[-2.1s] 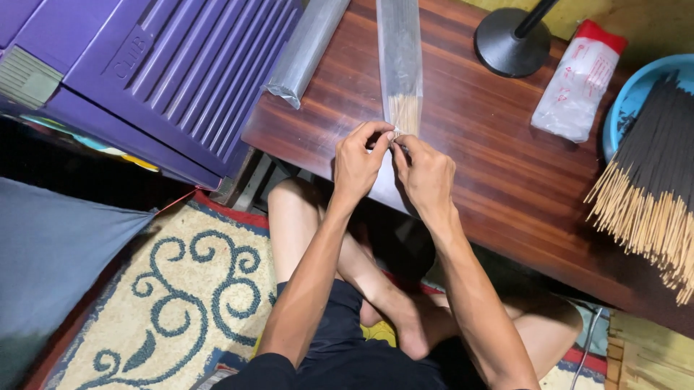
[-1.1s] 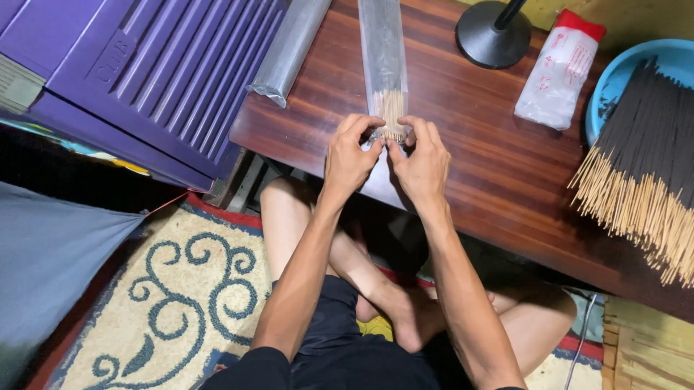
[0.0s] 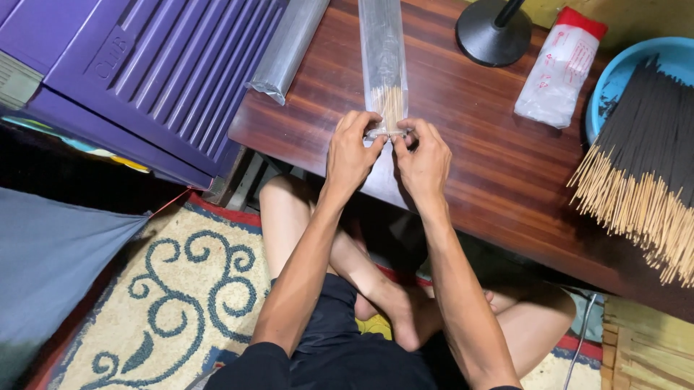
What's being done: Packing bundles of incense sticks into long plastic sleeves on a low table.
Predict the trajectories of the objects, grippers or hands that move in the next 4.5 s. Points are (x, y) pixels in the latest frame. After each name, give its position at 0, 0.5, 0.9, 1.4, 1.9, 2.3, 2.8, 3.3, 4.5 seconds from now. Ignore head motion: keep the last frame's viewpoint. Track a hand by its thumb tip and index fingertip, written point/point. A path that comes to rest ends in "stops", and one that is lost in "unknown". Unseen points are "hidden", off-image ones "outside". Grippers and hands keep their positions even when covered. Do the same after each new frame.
right hand: (394, 142)/(398, 129) (393, 142)/(397, 129) (398, 143)/(399, 129) (395, 144)/(400, 130) (388, 143)/(397, 129) (387, 141)/(396, 131) (394, 140)/(402, 133) (391, 137)/(399, 127) (408, 147)/(412, 130)

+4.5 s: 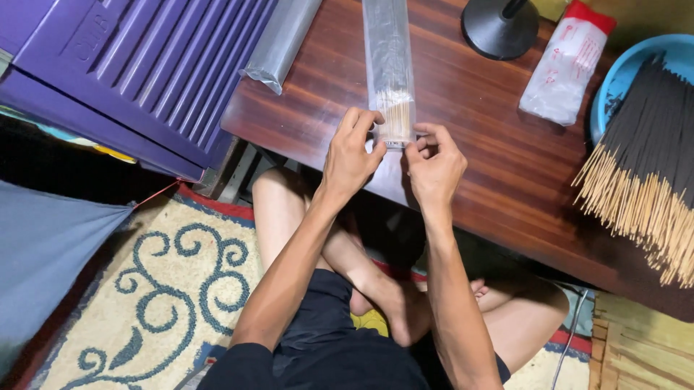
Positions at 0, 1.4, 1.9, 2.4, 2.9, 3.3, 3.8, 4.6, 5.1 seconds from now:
clear plastic sleeve of incense sticks: (388, 63) (409, 63) (453, 85) (453, 85) (453, 85) (400, 61) (392, 59) (396, 54) (396, 52)
single black incense stick: hidden hidden hidden hidden hidden (553, 154) (450, 71) (443, 84) (438, 83)
left hand: (383, 142)/(382, 120) (381, 129)/(380, 123) (486, 193)/(490, 184) (686, 274)/(692, 259) (600, 234)/(614, 218) (390, 90)/(396, 58) (404, 82)/(401, 45) (372, 40)/(374, 28) (373, 41)/(374, 19)
right hand: (411, 147)/(416, 129) (441, 144)/(449, 143) (544, 192)/(541, 201) outside/(689, 262) outside (531, 214)/(527, 209) (456, 165)/(451, 162) (454, 172)/(450, 168) (452, 172)/(450, 166)

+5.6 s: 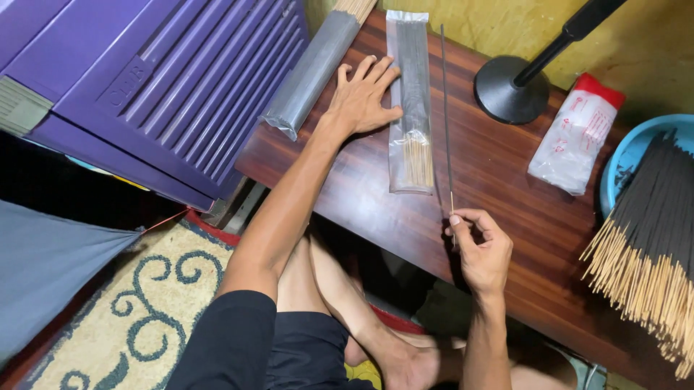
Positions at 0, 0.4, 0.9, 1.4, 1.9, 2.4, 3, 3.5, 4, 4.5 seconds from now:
clear plastic sleeve of incense sticks: (410, 101) (415, 94) (413, 106) (412, 105) (408, 105) (408, 99) (410, 100) (408, 104) (413, 119) (411, 109)
single black incense stick: (447, 134) (453, 126) (448, 134) (445, 132) (444, 131) (443, 132) (457, 132) (405, 244) (404, 283) (410, 188)
left hand: (399, 109)/(396, 67) (403, 114)/(400, 64) (395, 95)/(396, 79) (392, 97)/(395, 65) (389, 98)/(393, 72) (393, 91)/(392, 58) (410, 191)/(413, 158) (400, 190)/(398, 174) (399, 187)/(397, 180) (401, 184)/(401, 178)
right hand: (455, 217)/(453, 213) (457, 214)/(455, 208) (455, 218)/(453, 212) (451, 218)/(449, 213) (449, 218)/(449, 211) (448, 219)/(447, 214) (448, 222)/(447, 215) (413, 325)/(407, 319) (419, 367)/(409, 360) (420, 260)/(416, 251)

